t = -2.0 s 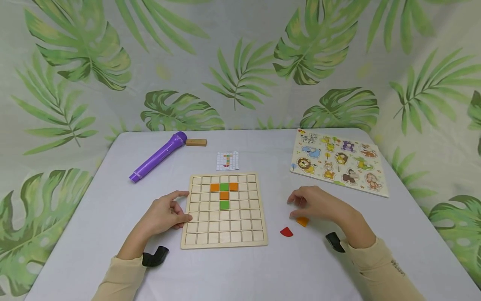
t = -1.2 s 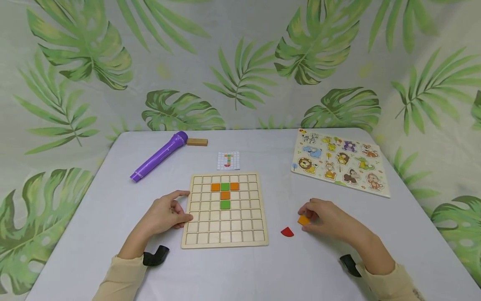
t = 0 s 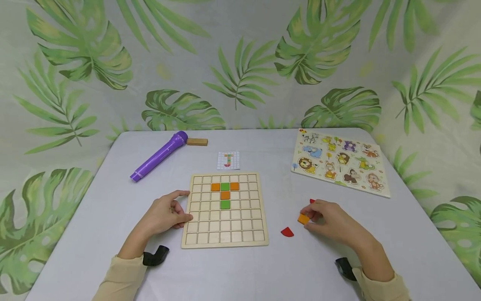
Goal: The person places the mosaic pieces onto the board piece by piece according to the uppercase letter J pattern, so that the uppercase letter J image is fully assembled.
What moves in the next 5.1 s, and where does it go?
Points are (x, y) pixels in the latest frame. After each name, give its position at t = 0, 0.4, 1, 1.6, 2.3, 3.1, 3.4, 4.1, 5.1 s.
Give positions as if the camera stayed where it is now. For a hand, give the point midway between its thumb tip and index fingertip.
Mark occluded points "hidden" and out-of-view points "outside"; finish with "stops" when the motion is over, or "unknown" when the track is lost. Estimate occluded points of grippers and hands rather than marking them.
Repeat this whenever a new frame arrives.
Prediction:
orange square tile: (304, 219) (298, 214) (273, 212) (250, 211) (232, 213) (226, 213) stops
right hand: (305, 221) (300, 215) (277, 213) (253, 213) (235, 213) (230, 213) (229, 215) (236, 214) (284, 228)

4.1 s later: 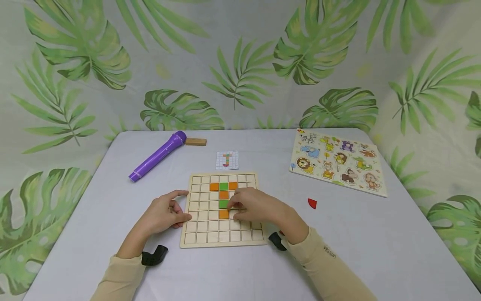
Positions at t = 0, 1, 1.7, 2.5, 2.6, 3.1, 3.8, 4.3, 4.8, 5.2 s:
red quarter-circle tile: (284, 231) (284, 231) (285, 229) (283, 227) (283, 226) (277, 225) (239, 223) (227, 224) stops
right hand: (235, 213) (283, 227) (286, 231) (285, 227) (286, 228) (280, 226) (242, 224) (230, 224) stops

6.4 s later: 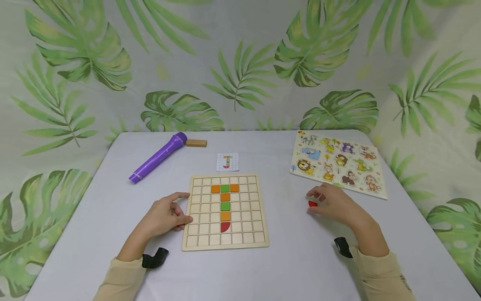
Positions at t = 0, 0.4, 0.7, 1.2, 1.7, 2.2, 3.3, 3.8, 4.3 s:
red quarter-circle tile: (313, 204) (312, 205) (312, 204) (308, 203) (291, 200) (273, 201) (224, 220) (215, 225) hidden
right hand: (308, 204) (314, 207) (315, 208) (311, 206) (295, 202) (277, 203) (228, 221) (219, 225) unknown

